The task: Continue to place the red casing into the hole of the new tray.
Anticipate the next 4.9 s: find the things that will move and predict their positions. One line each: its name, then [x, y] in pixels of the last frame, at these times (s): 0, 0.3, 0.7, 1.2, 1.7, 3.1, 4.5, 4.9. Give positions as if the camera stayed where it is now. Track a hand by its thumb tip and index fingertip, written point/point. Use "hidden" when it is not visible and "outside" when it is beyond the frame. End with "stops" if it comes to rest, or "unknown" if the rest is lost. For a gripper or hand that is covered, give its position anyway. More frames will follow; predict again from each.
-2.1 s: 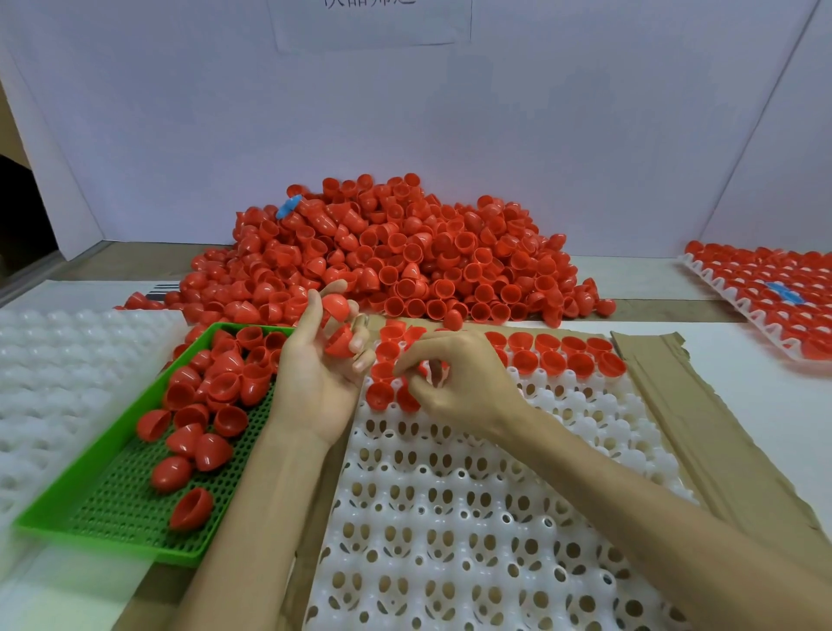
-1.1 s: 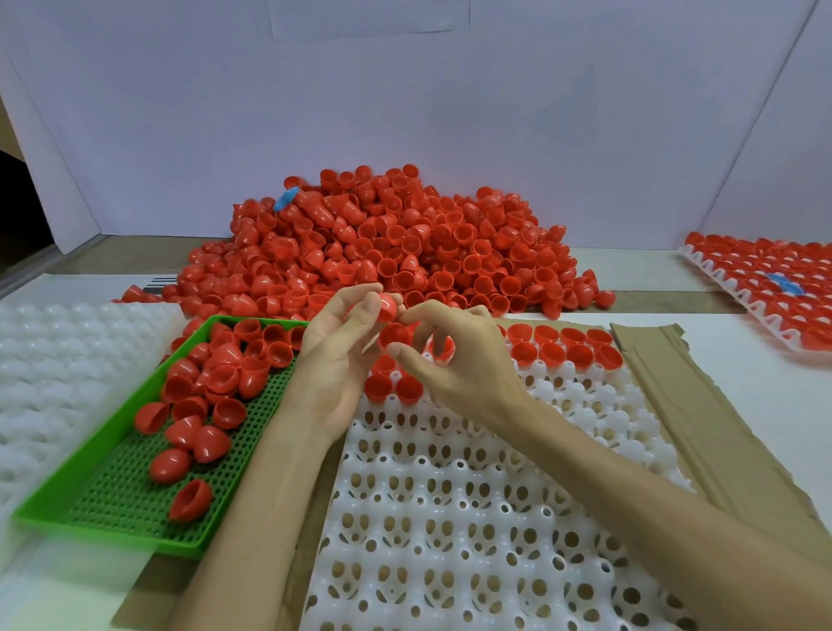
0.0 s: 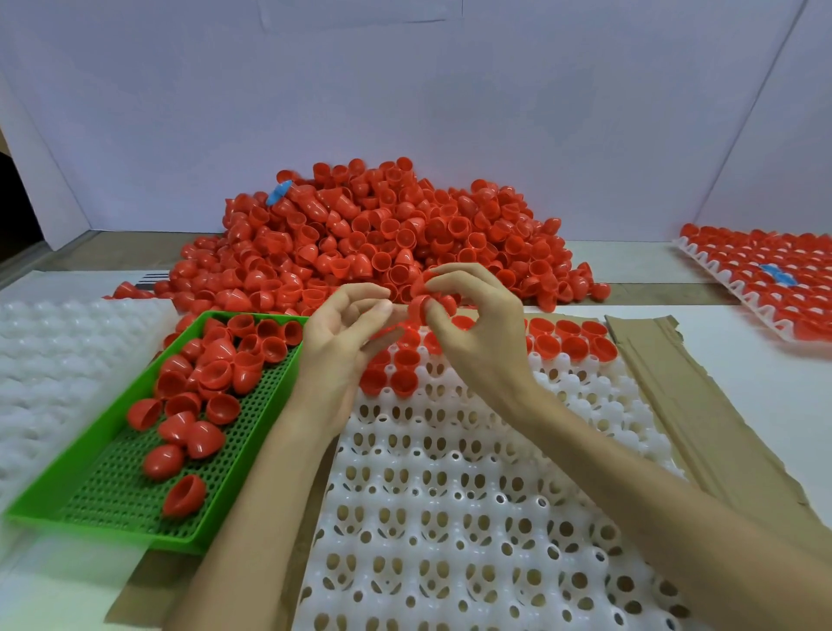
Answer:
red plastic casing: [426, 308] [437, 336] [434, 373] stops
red plastic casing: hidden hidden hidden hidden hidden [387, 273] [466, 370] [464, 374]
left hand: [388, 305]/[390, 296] [337, 301]/[344, 297] [337, 301]/[347, 298] [336, 302]/[348, 300] [336, 304]/[348, 302] [362, 274]/[389, 263] [374, 299]/[386, 281] [360, 298]/[375, 287]
right hand: [428, 297]/[423, 291] [426, 327]/[423, 329] [426, 374]/[429, 369] [440, 364]/[434, 363] [437, 333]/[428, 344] [405, 285]/[389, 269] [469, 366]/[461, 362] [457, 373]/[451, 365]

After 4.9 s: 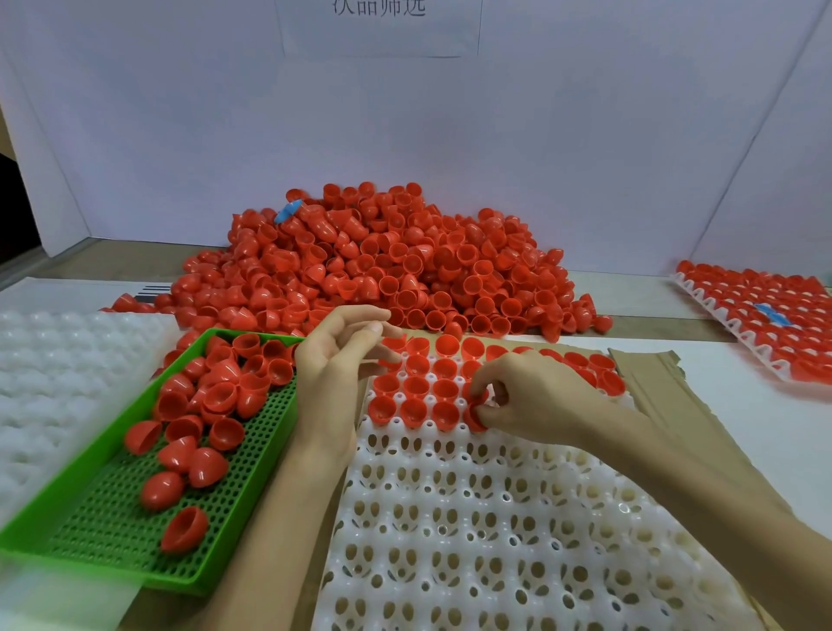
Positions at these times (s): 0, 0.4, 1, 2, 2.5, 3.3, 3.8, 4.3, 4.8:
red plastic casing: hidden hidden hidden hidden [492, 305] [487, 289] [494, 288] [451, 304] [448, 329]
left hand: [378, 327]/[395, 317] [376, 329]/[393, 321] [365, 325]/[383, 321] [406, 340]/[406, 327] [335, 317]/[368, 302] [344, 326]/[383, 328] [355, 320]/[386, 324] [434, 332]/[426, 298] [444, 360]/[450, 309]
right hand: [467, 404]/[460, 394] [467, 408]/[458, 389] [468, 393]/[463, 393] [429, 342]/[415, 315] [485, 320]/[485, 292] [482, 287]/[491, 286] [505, 267]/[499, 280] [470, 292]/[451, 305] [464, 299]/[438, 324]

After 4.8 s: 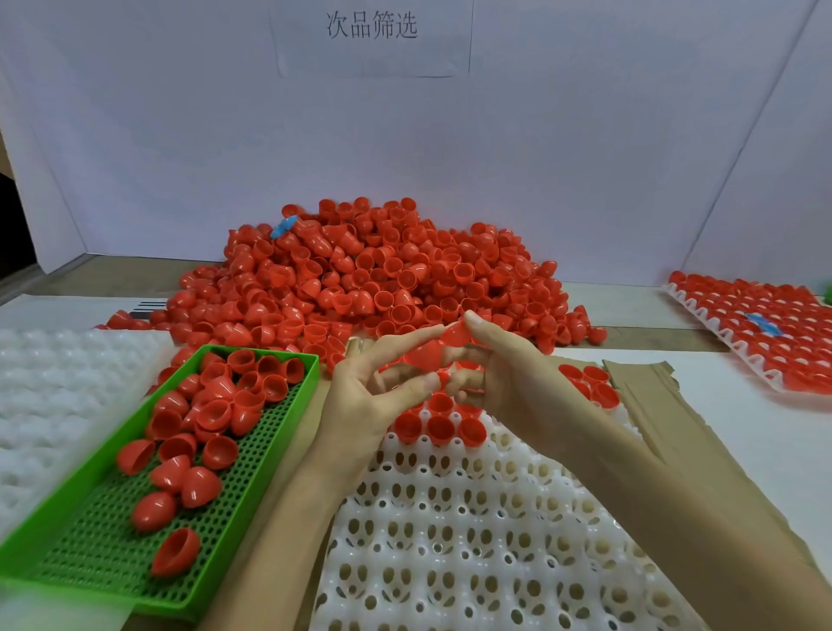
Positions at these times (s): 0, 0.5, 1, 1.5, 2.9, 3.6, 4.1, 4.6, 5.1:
red plastic casing: [441, 345] [427, 355] [468, 376] [501, 422] stops
red plastic casing: hidden hidden hidden hidden hidden [486, 352] [502, 350] [505, 372] [491, 380]
red plastic casing: hidden hidden hidden hidden hidden [448, 338] [445, 357] [443, 363] [428, 367]
red plastic casing: hidden hidden hidden hidden hidden [456, 379] [464, 394] [461, 402] [447, 401]
left hand: [438, 376]/[442, 325] [409, 344]/[418, 310] [441, 363]/[452, 336] [401, 346]/[415, 332] [375, 216]/[369, 221] [476, 335]/[481, 332] [479, 346]/[482, 335] [482, 360]/[489, 351] [471, 356]/[476, 367]
right hand: [456, 315]/[431, 339] [434, 376]/[436, 356] [477, 377]/[465, 370] [497, 413]/[490, 415] [498, 298]/[485, 301] [482, 349]/[477, 332] [516, 342]/[486, 353] [523, 340]/[491, 372] [491, 390]/[471, 369]

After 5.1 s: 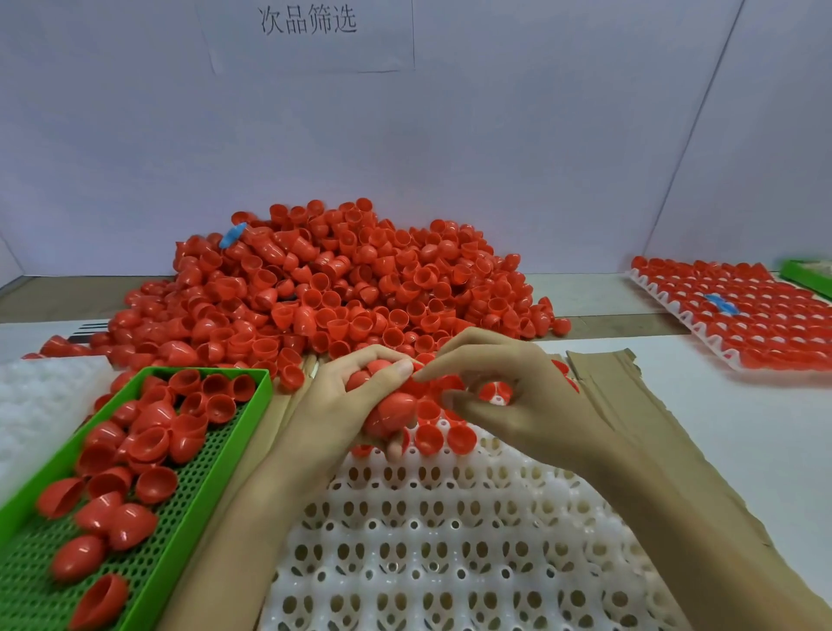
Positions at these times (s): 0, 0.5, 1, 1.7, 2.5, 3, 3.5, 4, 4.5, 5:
red plastic casing: [435, 386] [486, 393] [494, 401] [486, 425] stops
red plastic casing: [370, 377] [362, 366] [343, 361] [366, 362] [361, 363] [395, 364] [418, 374] [433, 367] [438, 375] [438, 381]
red plastic casing: [391, 412] [383, 399] [370, 389] [390, 397] [383, 394] [396, 391] [404, 401] [377, 398] [378, 411] [387, 428]
left hand: [412, 363]/[423, 373] [388, 343]/[408, 360] [373, 335]/[397, 351] [398, 341]/[418, 356] [387, 341]/[406, 359] [389, 361]/[406, 353] [416, 367]/[432, 355] [387, 336]/[394, 395] [412, 358]/[434, 355] [432, 378]/[447, 362]
right hand: [439, 397]/[416, 377] [492, 386]/[490, 393] [509, 417]/[506, 404] [497, 416]/[482, 405] [485, 427]/[470, 413] [486, 406]/[468, 404] [418, 402]/[417, 371] [444, 382]/[442, 366] [437, 388]/[436, 384] [445, 377]/[460, 378]

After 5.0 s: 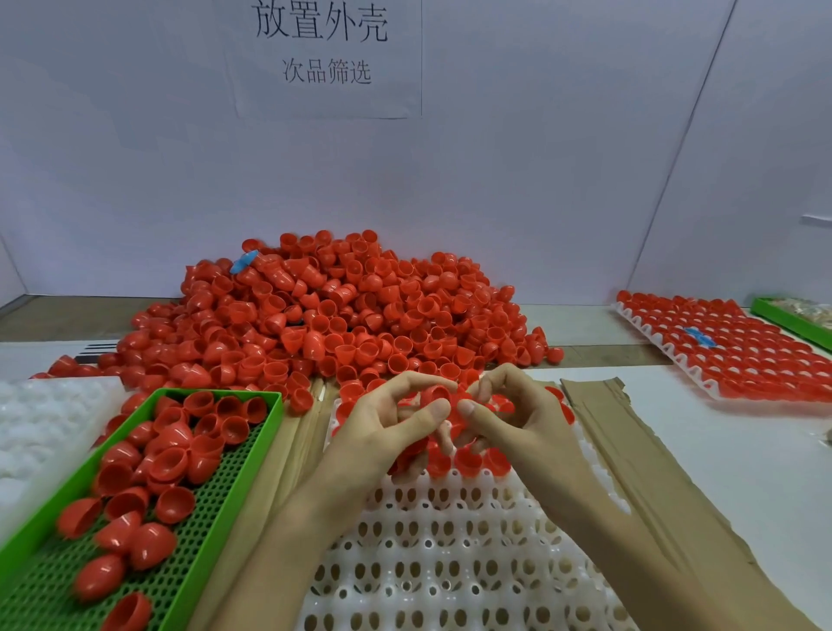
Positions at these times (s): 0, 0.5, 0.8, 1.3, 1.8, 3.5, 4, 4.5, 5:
red plastic casing: [452, 405] [509, 383] [526, 449] stops
red plastic casing: [407, 449] [405, 445] [395, 409] [424, 420] [419, 389] hidden [93, 479] stops
red plastic casing: hidden hidden hidden hidden hidden hidden hidden [403, 362] [411, 337]
left hand: [449, 402]/[461, 387] [435, 383]/[462, 382] [393, 369]/[428, 359] [428, 387]/[441, 375] [415, 374]/[414, 351] unknown
right hand: [459, 401]/[471, 403] [511, 375]/[503, 380] [514, 446]/[506, 447] [521, 433]/[523, 434] [441, 411]/[442, 407] unknown

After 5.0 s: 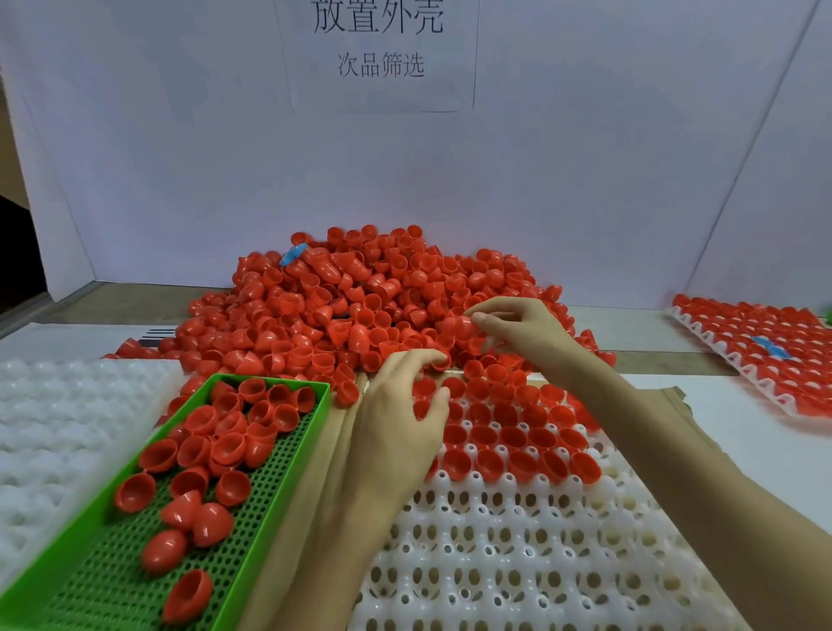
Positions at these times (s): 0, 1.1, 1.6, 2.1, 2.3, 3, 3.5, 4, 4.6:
red plastic casing: [464, 333] [454, 364] [310, 408] [133, 461] stops
red plastic casing: hidden hidden hidden hidden [502, 358] [510, 305] [443, 342] [455, 361] [449, 402]
left hand: [446, 384]/[449, 351] [441, 363]/[449, 345] unknown
right hand: [476, 315]/[465, 316] [473, 343]/[441, 357] [529, 325]/[518, 319] [509, 328]/[498, 322] [497, 351]/[494, 344] [504, 306]/[508, 315] [438, 350]/[466, 333] [467, 381]/[477, 374] [474, 386]/[460, 391]

